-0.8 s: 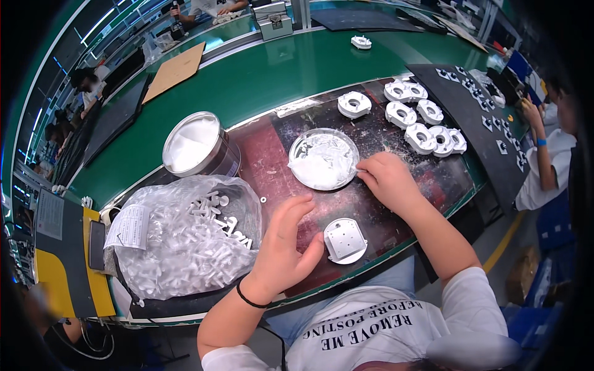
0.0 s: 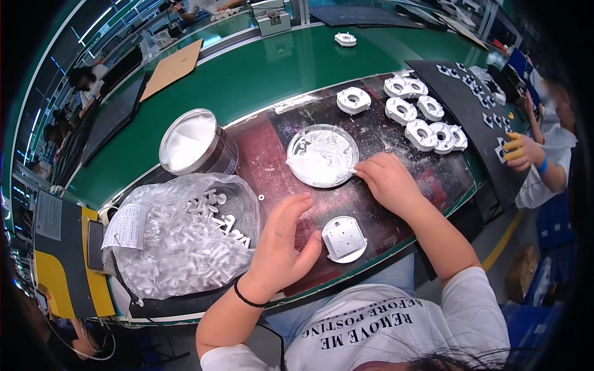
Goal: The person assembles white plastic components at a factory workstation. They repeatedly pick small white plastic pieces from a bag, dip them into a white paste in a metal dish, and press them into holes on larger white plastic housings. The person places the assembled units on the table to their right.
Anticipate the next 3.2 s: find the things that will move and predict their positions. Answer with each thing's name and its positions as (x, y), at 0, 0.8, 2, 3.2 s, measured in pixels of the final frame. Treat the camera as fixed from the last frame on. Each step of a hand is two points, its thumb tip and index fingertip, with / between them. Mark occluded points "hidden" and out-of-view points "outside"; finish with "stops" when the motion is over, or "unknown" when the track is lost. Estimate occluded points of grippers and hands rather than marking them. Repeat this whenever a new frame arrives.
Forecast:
white plastic housing: (344, 239) (344, 239) (345, 239) (240, 80)
small white round-headed plastic peg: (354, 171) (352, 206) (342, 223) hidden
left hand: (314, 234)/(311, 201) (341, 266)/(322, 194) (344, 265)/(324, 195) (285, 88)/(257, 48)
right hand: (361, 176)/(359, 170) (349, 217)/(339, 209) (372, 221)/(357, 204) (410, 207)/(406, 200)

